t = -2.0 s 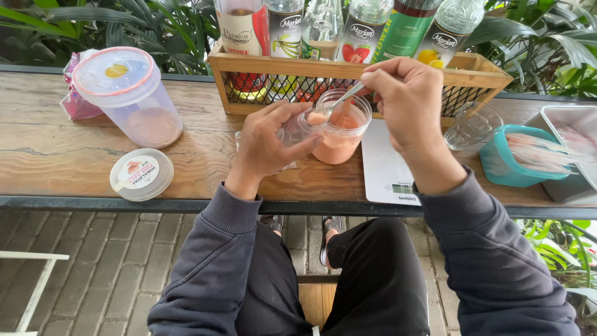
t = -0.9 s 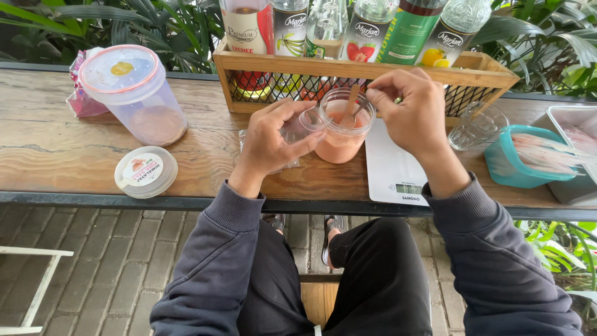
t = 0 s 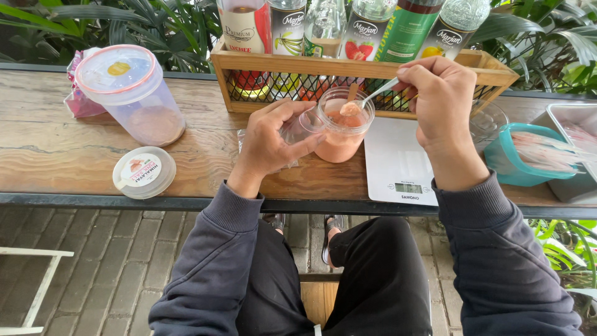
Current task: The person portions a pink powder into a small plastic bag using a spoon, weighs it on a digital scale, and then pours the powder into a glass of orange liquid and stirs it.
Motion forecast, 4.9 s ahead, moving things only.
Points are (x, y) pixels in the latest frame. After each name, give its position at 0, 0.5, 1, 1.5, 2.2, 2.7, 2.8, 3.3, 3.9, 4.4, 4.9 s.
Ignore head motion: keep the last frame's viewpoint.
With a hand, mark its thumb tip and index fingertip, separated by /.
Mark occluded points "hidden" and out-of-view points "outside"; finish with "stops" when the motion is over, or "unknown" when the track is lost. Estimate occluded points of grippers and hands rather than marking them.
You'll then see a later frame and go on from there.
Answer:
metal spoon: (372, 94) (333, 102) (346, 99) (347, 109) (370, 98) (338, 102) (330, 107) (342, 104) (350, 113) (357, 109) (357, 109)
small clear zip bag: (302, 131) (300, 132) (300, 132) (299, 131) (301, 132) (301, 132) (300, 133) (300, 133) (299, 132) (342, 143) (394, 169)
left hand: (324, 135)/(313, 108) (323, 133)/(314, 105) (323, 135)/(313, 106) (321, 136)/(313, 105) (323, 135)/(316, 108) (324, 135)/(316, 107) (323, 137)/(314, 107) (324, 135)/(314, 107) (323, 132)/(314, 104) (367, 144)/(348, 116) (404, 165)/(389, 141)
right hand: (401, 70)/(399, 73) (345, 84)/(347, 83) (375, 73)/(379, 70) (350, 98)/(352, 92) (398, 74)/(397, 74) (358, 78)/(361, 76) (342, 89)/(342, 84) (364, 90)/(372, 82) (363, 94)/(361, 95) (338, 173)/(364, 130) (409, 160)/(406, 160)

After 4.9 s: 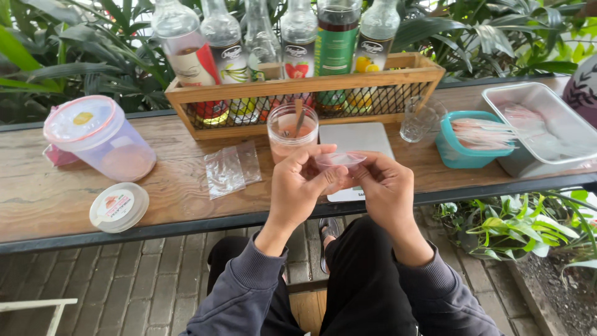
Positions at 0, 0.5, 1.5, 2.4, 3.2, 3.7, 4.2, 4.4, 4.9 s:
small clear zip bag: (339, 171) (356, 179) (360, 184) (352, 183) (360, 173) (363, 167) (367, 160) (363, 159) (356, 159)
left hand: (344, 166)/(331, 146) (358, 166)/(354, 158) (351, 168)/(347, 170) (347, 164)/(342, 170) (344, 161)/(342, 166) (346, 156)/(347, 157) (313, 174)/(310, 167) (305, 179)/(304, 173) (304, 181)/(303, 174)
right hand: (352, 160)/(349, 161) (366, 161)/(370, 160) (369, 165)/(375, 170) (357, 167)/(362, 171) (381, 161)/(387, 168) (384, 152)/(387, 162) (387, 148)/(390, 151) (386, 147)/(386, 145) (372, 139)/(374, 125)

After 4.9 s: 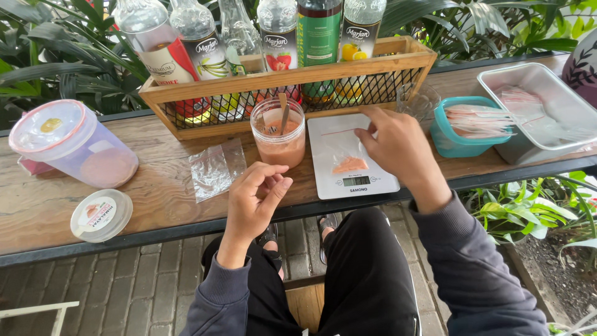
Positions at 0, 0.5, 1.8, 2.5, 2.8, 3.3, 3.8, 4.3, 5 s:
small clear zip bag: (344, 151) (345, 151) (345, 151) (349, 149) (357, 148) (478, 89) (524, 47) (483, 109) (476, 117)
right hand: (360, 130)/(362, 114) (399, 145)/(391, 145) (362, 142)/(358, 124) (351, 133)/(354, 129) (373, 134)/(374, 127) (503, 75)/(521, 71) (590, 51)/(570, 44) (522, 97)/(512, 95) (513, 112)/(497, 121)

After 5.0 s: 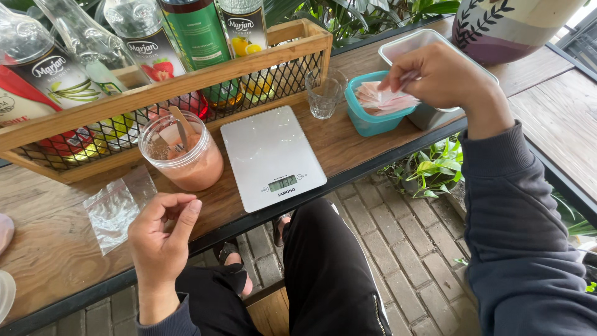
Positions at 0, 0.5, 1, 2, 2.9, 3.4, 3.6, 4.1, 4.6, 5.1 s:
small clear zip bag: (113, 215) (113, 215) (113, 215) (113, 215) (109, 208) (105, 208) (87, 203) (125, 218) (140, 209) (156, 210)
left hand: (196, 203)/(194, 202) (195, 204)/(193, 203) (196, 203)/(193, 202) (162, 216)/(167, 219) (123, 226)/(123, 221) (107, 224)/(106, 218) (81, 229)/(81, 220) (111, 242)/(86, 210) (118, 204)/(128, 199) (122, 207)/(129, 202)
right hand: (411, 84)/(399, 96) (406, 90)/(378, 95) (393, 98)/(380, 100) (322, 128)/(319, 126) (272, 177)/(269, 168) (139, 233)/(130, 228) (138, 230)/(117, 220) (160, 232)/(108, 212) (142, 215)/(121, 194) (152, 204)/(153, 185)

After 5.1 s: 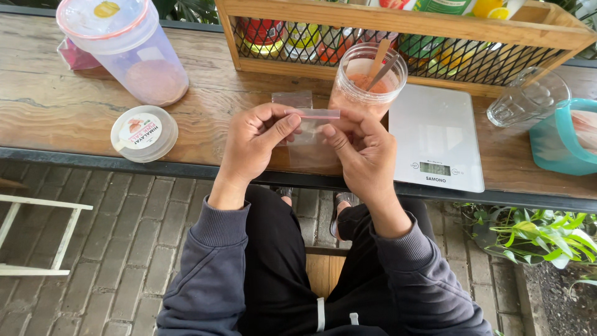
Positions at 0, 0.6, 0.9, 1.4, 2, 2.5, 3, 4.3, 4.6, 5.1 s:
metal spoon: (381, 74) (381, 74) (381, 74) (381, 74) (381, 74) (381, 74) (381, 74) (378, 75) (389, 64) (391, 68)
small clear zip bag: (312, 133) (310, 135) (307, 130) (309, 132) (306, 133) (307, 127) (321, 129) (326, 91) stops
left hand: (298, 116)/(300, 114) (300, 117)/(304, 119) (302, 122)/(299, 121) (305, 125)/(305, 121) (302, 125)/(297, 121) (333, 146)/(300, 78) (333, 138)/(330, 84) (350, 97)/(344, 46) (345, 103)/(333, 45) (341, 101)/(329, 44)
right hand: (324, 126)/(331, 110) (324, 126)/(324, 124) (318, 135)/(334, 101) (311, 138)/(322, 130) (312, 138)/(321, 121) (316, 130)/(318, 122) (303, 139)/(320, 137) (373, 63)/(380, 58) (399, 41)/(400, 40) (392, 49)/(395, 47)

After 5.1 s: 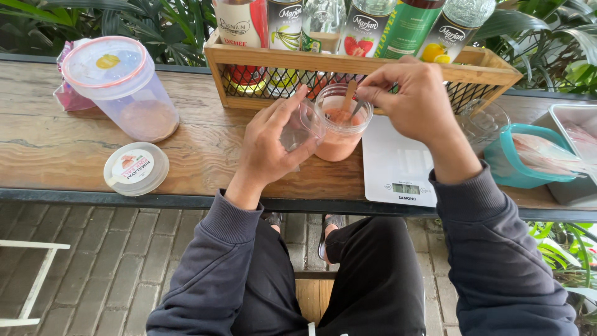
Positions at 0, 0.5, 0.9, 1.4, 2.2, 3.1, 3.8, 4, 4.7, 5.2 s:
metal spoon: (358, 106) (364, 105) (372, 95) (338, 102) (367, 86) (363, 106) (338, 103) (318, 119) (371, 94) (359, 110)
left hand: (318, 135)/(304, 88) (322, 140)/(309, 94) (319, 137)/(311, 103) stops
right hand: (358, 90)/(360, 88) (379, 83)/(379, 79) (395, 69)/(398, 74) (357, 73)/(359, 74) (394, 62)/(400, 61) (379, 83)/(380, 81) (357, 76)/(360, 75) (325, 109)/(327, 104) (388, 72)/(395, 71) (365, 93)/(362, 91)

